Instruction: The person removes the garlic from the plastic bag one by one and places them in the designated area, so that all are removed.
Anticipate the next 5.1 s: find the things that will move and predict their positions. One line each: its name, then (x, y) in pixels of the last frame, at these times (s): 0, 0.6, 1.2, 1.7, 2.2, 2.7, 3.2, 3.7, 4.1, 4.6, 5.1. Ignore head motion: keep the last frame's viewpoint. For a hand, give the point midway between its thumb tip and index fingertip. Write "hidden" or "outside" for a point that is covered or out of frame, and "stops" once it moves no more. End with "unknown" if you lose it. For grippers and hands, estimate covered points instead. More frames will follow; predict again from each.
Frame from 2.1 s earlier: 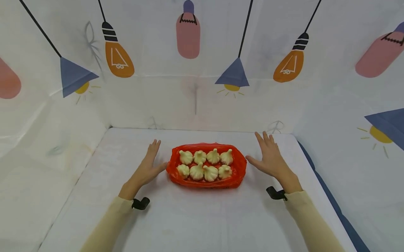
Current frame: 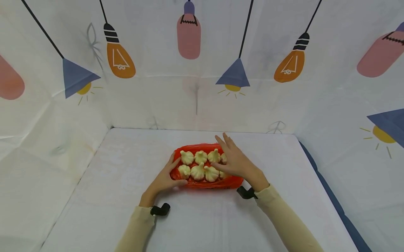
white garlic bulb: (187, 157) (187, 157) (187, 157) (187, 157) (187, 157) (187, 158) (186, 158) (186, 156) (188, 154) (190, 150) (196, 150)
right hand: (214, 151) (198, 148) (191, 149) (186, 153) (186, 157) (184, 159) (183, 160) (185, 159) (186, 155) (190, 151) (197, 151)

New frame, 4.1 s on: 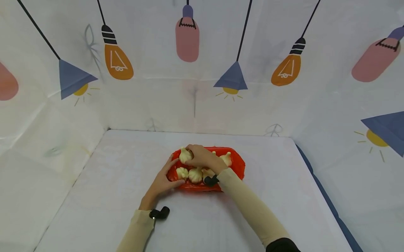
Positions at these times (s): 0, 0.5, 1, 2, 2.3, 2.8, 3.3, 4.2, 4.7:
white garlic bulb: (186, 156) (188, 152) (194, 152) (218, 154) (228, 153) (238, 152) (248, 156) (253, 163) (251, 162)
right hand: (184, 157) (188, 154) (194, 153) (221, 156) (230, 156) (241, 155) (252, 158) (256, 164) (254, 164)

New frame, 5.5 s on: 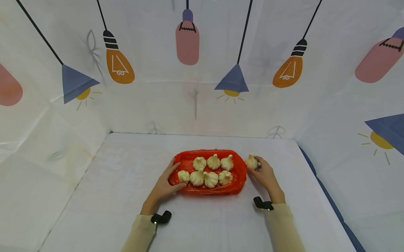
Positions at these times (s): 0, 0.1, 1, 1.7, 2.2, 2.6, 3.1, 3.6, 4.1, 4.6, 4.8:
right hand: (254, 164) (254, 164) (254, 163) (259, 158) (256, 148) (244, 147) (219, 158) (204, 168) (196, 172) (190, 174) (188, 174)

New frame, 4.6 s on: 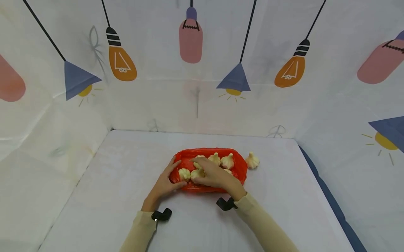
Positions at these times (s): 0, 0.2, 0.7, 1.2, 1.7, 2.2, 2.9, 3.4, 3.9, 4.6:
white garlic bulb: (184, 174) (184, 174) (184, 174) (184, 174) (184, 175) (184, 174) (184, 174) (184, 173) (185, 168) (195, 161)
right hand: (191, 172) (190, 172) (184, 175) (184, 178) (182, 179) (183, 178) (184, 177) (185, 176) (189, 169) (196, 164)

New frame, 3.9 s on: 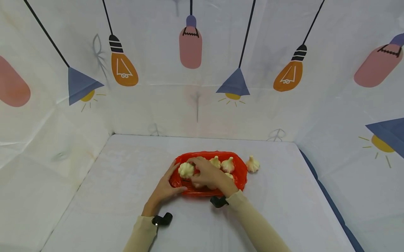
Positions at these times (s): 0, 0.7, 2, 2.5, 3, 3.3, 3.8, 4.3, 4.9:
white garlic bulb: (186, 171) (195, 164) (224, 158) (241, 158) (255, 158) (261, 160) (269, 165) stops
right hand: (189, 172) (197, 167) (228, 160) (246, 161) (260, 162) (266, 164) (274, 169) stops

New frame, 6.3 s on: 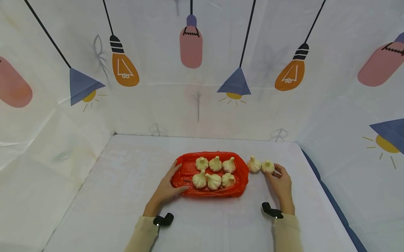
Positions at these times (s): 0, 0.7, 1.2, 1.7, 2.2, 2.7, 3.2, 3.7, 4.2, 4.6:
right hand: (274, 169) (275, 170) (277, 170) (277, 166) (265, 164) (255, 162) (239, 163) (221, 168) (206, 180) (200, 186)

